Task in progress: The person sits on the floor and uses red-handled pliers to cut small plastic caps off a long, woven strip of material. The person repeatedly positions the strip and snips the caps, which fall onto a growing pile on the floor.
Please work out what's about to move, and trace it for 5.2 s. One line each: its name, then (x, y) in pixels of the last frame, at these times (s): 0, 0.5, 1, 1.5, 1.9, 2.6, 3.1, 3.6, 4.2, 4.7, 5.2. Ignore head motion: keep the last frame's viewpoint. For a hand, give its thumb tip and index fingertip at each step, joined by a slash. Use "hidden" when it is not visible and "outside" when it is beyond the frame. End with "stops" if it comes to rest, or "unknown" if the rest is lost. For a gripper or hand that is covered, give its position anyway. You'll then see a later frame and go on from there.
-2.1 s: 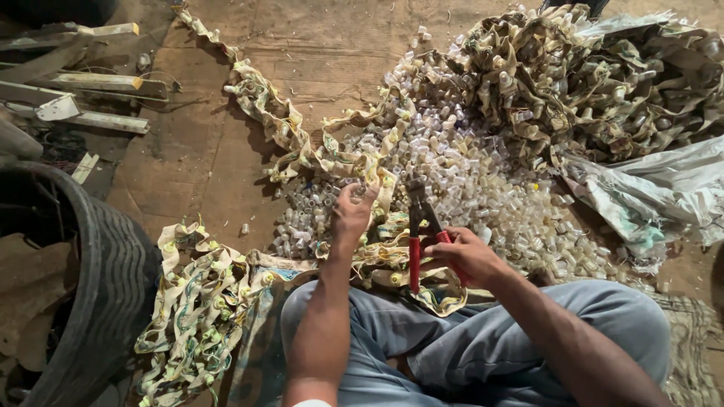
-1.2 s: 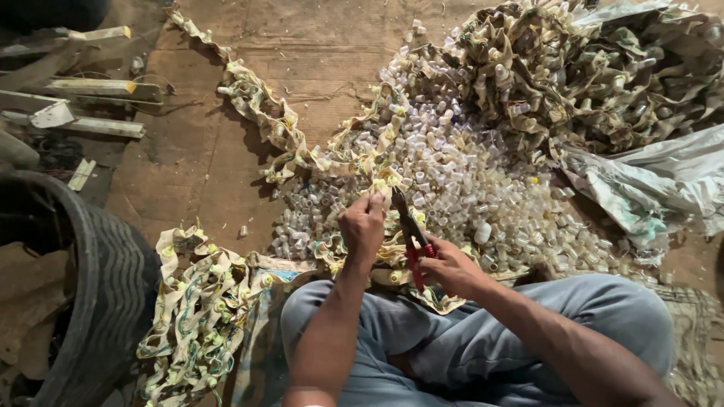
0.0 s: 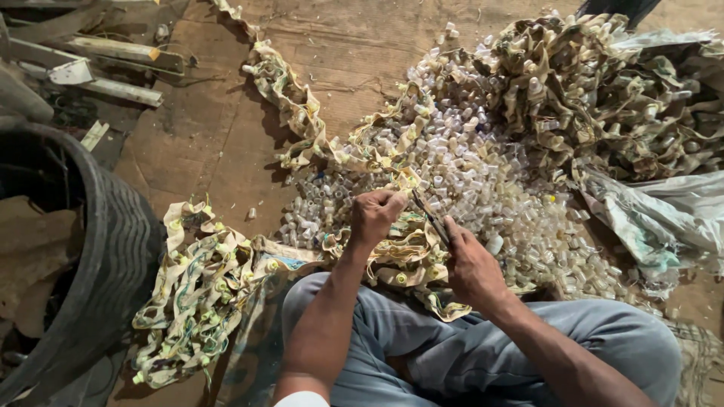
red-handled pliers: (436, 223) (434, 218) (435, 226) (443, 206) (443, 229) (441, 232) (443, 215) (435, 211) (481, 186) (449, 201) (493, 187)
long woven strip with plastic caps: (402, 185) (401, 186) (405, 180) (405, 179) (362, 154) (379, 179) (406, 226) (401, 214) (395, 188) (393, 187) (390, 177)
left hand: (400, 193)/(399, 211) (399, 194)/(401, 206) (403, 186)/(407, 189) (419, 194)/(421, 198) (346, 161)/(350, 159) (369, 175)/(368, 186) (404, 254)/(406, 251) (406, 228)/(409, 230) (405, 198)/(409, 188) (370, 192)/(396, 189) (398, 195)/(401, 183)
right hand: (453, 255)/(451, 216) (442, 245)/(445, 222) (432, 240)/(427, 252) (433, 226)/(440, 241) (433, 255)/(438, 265) (436, 251)/(443, 256) (428, 232)/(427, 233) (426, 246)/(428, 231) (461, 224)/(462, 215) (434, 225)/(425, 228) (475, 232)/(474, 210)

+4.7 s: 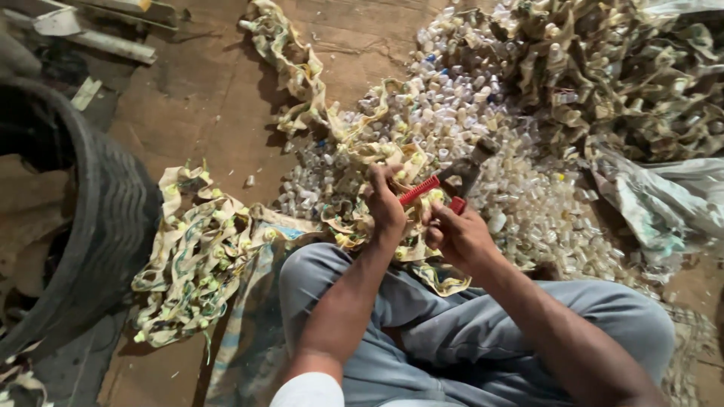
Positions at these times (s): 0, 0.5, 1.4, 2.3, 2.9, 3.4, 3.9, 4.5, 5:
red-handled pliers: (455, 179) (504, 167) (445, 203) (437, 199) (454, 200) (457, 192) (432, 211) (453, 204) (447, 212)
left hand: (372, 165)/(399, 164) (402, 170)/(405, 158) (402, 171)/(407, 158) (403, 172)/(410, 162) (400, 177)/(396, 153) (399, 172)/(406, 171) (397, 165)/(395, 158) (408, 171)/(401, 171) (417, 174)/(412, 175)
right hand: (437, 203)/(428, 206) (480, 213)/(481, 190) (461, 222)/(464, 210) (445, 221)/(455, 208) (448, 222)/(449, 228) (458, 217)/(451, 210) (438, 241)/(428, 230) (470, 239)/(461, 203) (458, 235)/(450, 196)

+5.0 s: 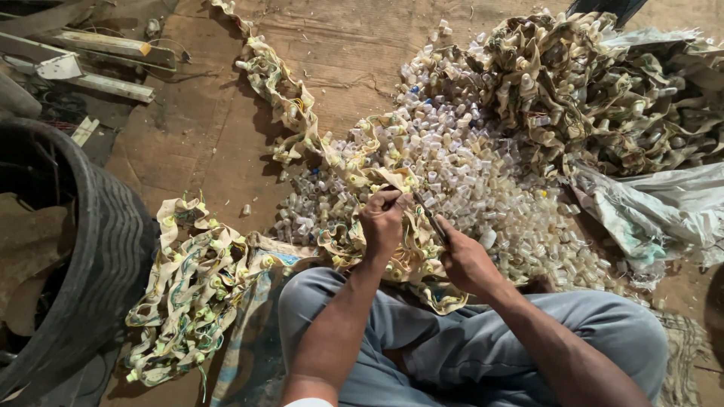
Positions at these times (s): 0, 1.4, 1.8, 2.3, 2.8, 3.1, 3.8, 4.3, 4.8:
red-handled pliers: (438, 230) (454, 212) (466, 196) (471, 204) (466, 214) (454, 219) (475, 208) (432, 231) (432, 228)
long woven strip with plastic caps: (395, 182) (397, 190) (420, 208) (414, 199) (402, 189) stops
left hand: (407, 195)/(402, 195) (392, 207)/(390, 180) (418, 239)/(430, 213) (415, 210)/(408, 207) (394, 208)/(406, 201) (376, 203)/(388, 193) (395, 189)/(384, 192) (401, 191)/(391, 197) (406, 195)/(396, 199)
right hand: (449, 251)/(440, 214) (450, 230)/(446, 229) (457, 216)/(451, 208) (459, 224)/(459, 217) (453, 221)/(445, 220) (442, 231)/(433, 235) (469, 250)/(465, 230) (447, 264)/(442, 253) (446, 260)/(446, 247)

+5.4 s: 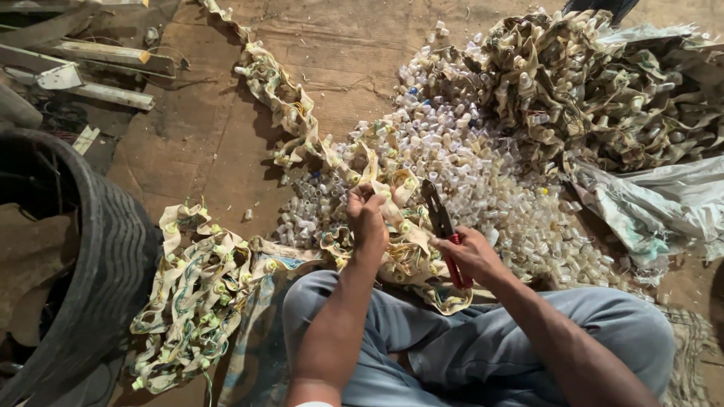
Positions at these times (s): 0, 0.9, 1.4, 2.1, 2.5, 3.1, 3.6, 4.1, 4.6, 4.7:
red-handled pliers: (441, 223) (465, 194) (461, 183) (437, 189) (432, 180) (473, 185) (478, 189) (432, 223) stops
long woven strip with plastic caps: (393, 196) (411, 205) (423, 216) (408, 205) (398, 188) (396, 186) stops
left hand: (381, 194)/(370, 186) (414, 231)/(415, 216) (428, 239)/(419, 242) (412, 226)/(411, 231) (413, 216)/(407, 219) (409, 204)/(398, 218) (408, 198)/(398, 213) (399, 192)/(389, 209) (403, 196)/(394, 211) (404, 197)/(395, 212)
right hand: (435, 240)/(445, 249) (450, 216)/(453, 202) (441, 216)/(446, 201) (428, 223)/(429, 197) (434, 213)/(437, 178) (459, 217)/(460, 213) (466, 218)/(463, 202) (449, 264)/(432, 233) (443, 260)/(431, 241) (441, 260)/(431, 236)

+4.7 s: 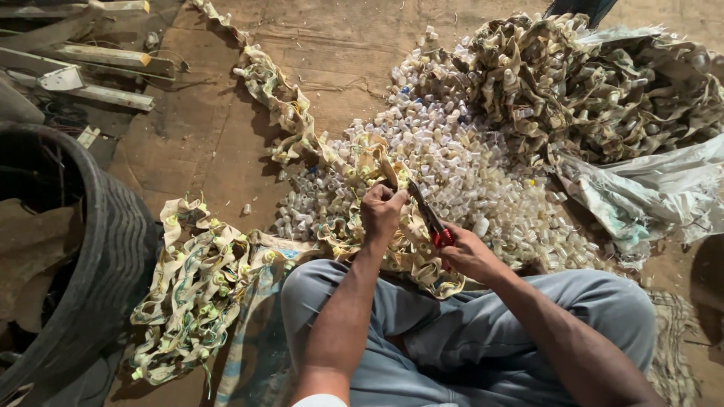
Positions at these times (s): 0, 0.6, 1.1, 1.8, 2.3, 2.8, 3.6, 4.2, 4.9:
red-handled pliers: (429, 215) (431, 217) (433, 209) (471, 170) (446, 172) (438, 215) (455, 187) (458, 180) (419, 214)
long woven strip with plastic caps: (391, 176) (390, 182) (390, 182) (420, 198) (408, 189) (395, 182) (396, 181) (392, 180) (384, 177)
left hand: (402, 191)/(393, 205) (390, 190)/(385, 188) (381, 183)/(384, 182) (422, 210)/(424, 218) (421, 211)/(417, 199) (391, 190)/(382, 184) (391, 189)/(387, 187) (391, 188)/(387, 186) (380, 186)/(371, 181)
right hand: (439, 250)/(429, 229) (429, 231)/(435, 247) (437, 230)/(436, 237) (446, 198)/(451, 193) (440, 209)/(445, 189) (440, 229)/(438, 213) (451, 219)/(446, 217) (450, 226)/(446, 203) (440, 257)/(422, 221)

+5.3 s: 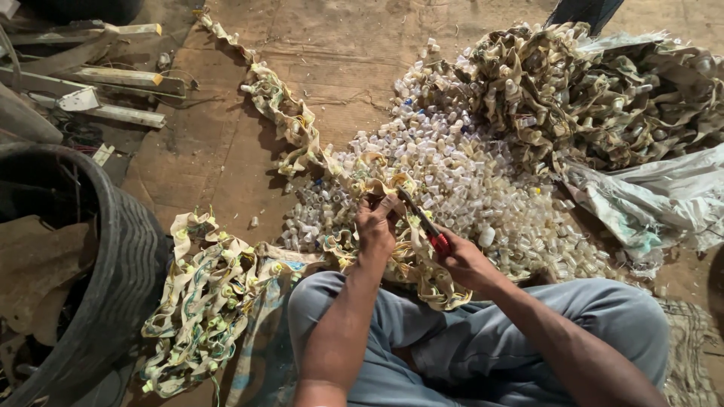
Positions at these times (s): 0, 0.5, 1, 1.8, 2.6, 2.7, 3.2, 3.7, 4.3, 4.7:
red-handled pliers: (424, 223) (427, 218) (438, 213) (442, 209) (430, 226) (424, 220) stops
long woven strip with plastic caps: (389, 188) (387, 190) (376, 204) (370, 208) (372, 209) (375, 209) (388, 186) (392, 183) stops
left hand: (392, 196)/(371, 191) (387, 195)/(380, 187) (363, 204)/(375, 199) (353, 197)/(365, 199) (356, 195)/(369, 190) (359, 196)/(368, 189) (380, 198)/(386, 191) (391, 200)/(386, 188) stops
right hand: (440, 259)/(426, 226) (426, 243)/(434, 257) (442, 237)/(436, 234) (445, 234)/(440, 234) (449, 251)/(436, 220) (443, 242)/(436, 215) (441, 240)/(438, 213) (444, 239)/(442, 211) (443, 241)/(439, 214) (436, 241)/(439, 227)

